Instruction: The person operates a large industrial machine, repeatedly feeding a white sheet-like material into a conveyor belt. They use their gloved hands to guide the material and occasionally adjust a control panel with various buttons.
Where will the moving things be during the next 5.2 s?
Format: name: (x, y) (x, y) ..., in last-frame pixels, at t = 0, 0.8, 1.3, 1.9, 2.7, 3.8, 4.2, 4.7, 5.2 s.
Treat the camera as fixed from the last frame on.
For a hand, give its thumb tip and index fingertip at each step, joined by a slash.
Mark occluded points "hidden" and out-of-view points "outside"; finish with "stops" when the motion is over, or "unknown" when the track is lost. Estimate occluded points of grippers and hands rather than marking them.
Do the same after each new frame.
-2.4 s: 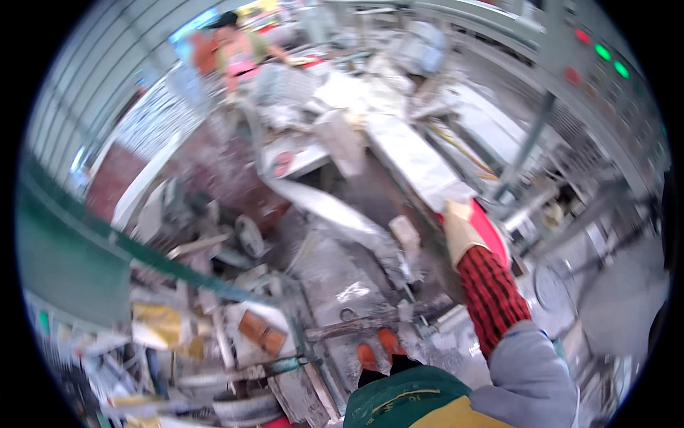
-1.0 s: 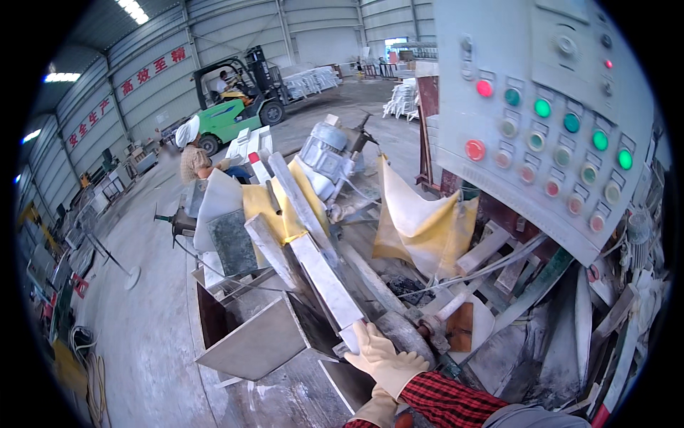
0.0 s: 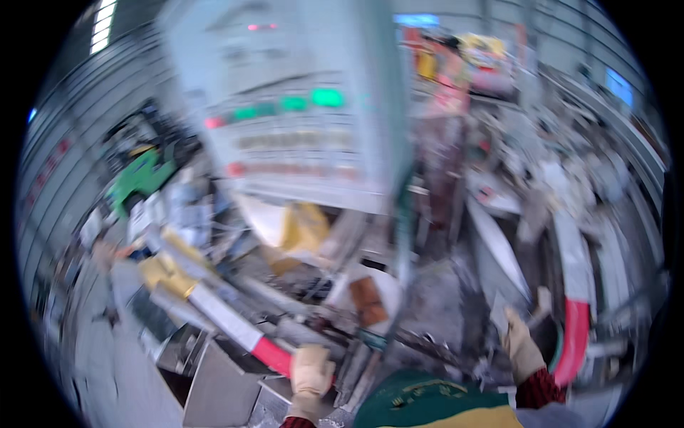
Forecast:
small white stone tile: (499, 315) (571, 308) (573, 310) hidden hidden hidden hidden hidden hidden
small white stone tile: hidden hidden hidden (259, 343) (247, 338) (567, 318) (574, 317) hidden hidden
left hand: (327, 364)/(323, 356) (299, 354)/(285, 342) (296, 356)/(282, 346) (313, 346)/(301, 331) (313, 344)/(303, 332) (295, 344)/(284, 338) (284, 347)/(281, 342) (300, 347)/(293, 337) (299, 338)/(288, 332)
right hand: (508, 309)/(500, 304) (575, 310)/(583, 314) (576, 316)/(580, 311) (367, 332)/(358, 316) (266, 352)/(260, 324) (562, 326)/(573, 322) (568, 318)/(580, 319) (576, 317)/(583, 312) (349, 325)/(341, 309)

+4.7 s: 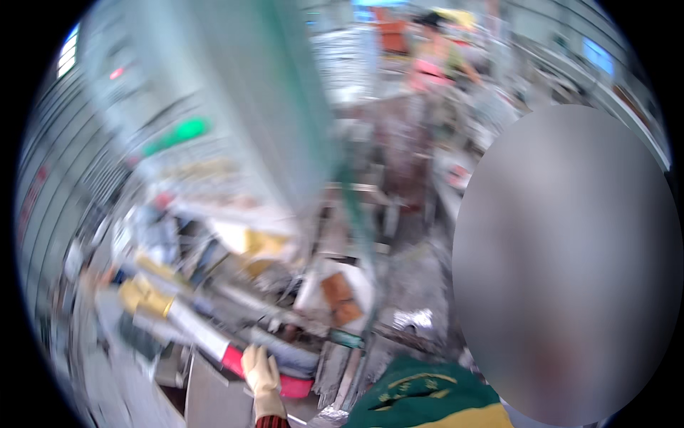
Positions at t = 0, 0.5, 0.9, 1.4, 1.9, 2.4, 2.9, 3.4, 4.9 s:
small white stone tile: hidden (217, 349) (217, 348) (219, 345) (258, 341) (537, 310) (559, 308) (560, 308) hidden
right hand: (567, 303)/(574, 297) (318, 334)/(309, 317) (230, 359)/(222, 333) (232, 360)/(225, 337) (278, 353)/(272, 330) (535, 313)/(534, 308) (556, 314)/(569, 317) (564, 316)/(569, 311) (218, 347)/(215, 329)

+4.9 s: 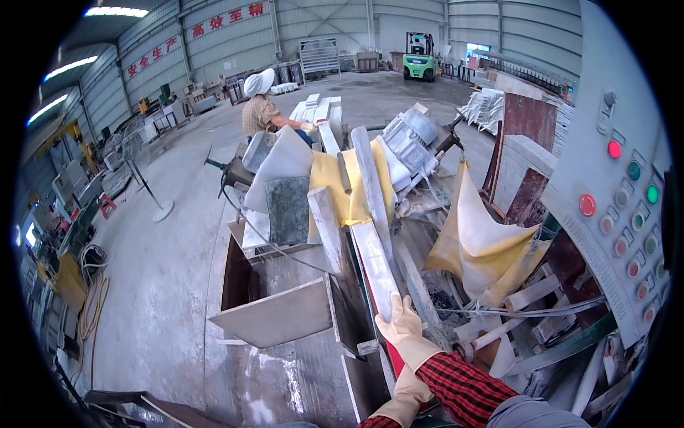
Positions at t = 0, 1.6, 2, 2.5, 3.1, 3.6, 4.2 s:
small white stone tile: (390, 304) (390, 318) (395, 339) (454, 368) hidden hidden hidden
left hand: (429, 362)/(429, 349) (430, 379)/(444, 364) (430, 373)/(439, 363) (449, 395)/(448, 383) (442, 391)/(445, 380) (444, 379)/(444, 364) (419, 371)/(418, 348)
right hand: (382, 316)/(397, 298) (390, 346)/(399, 326) (393, 364)/(410, 331) (448, 391)/(455, 356) unknown

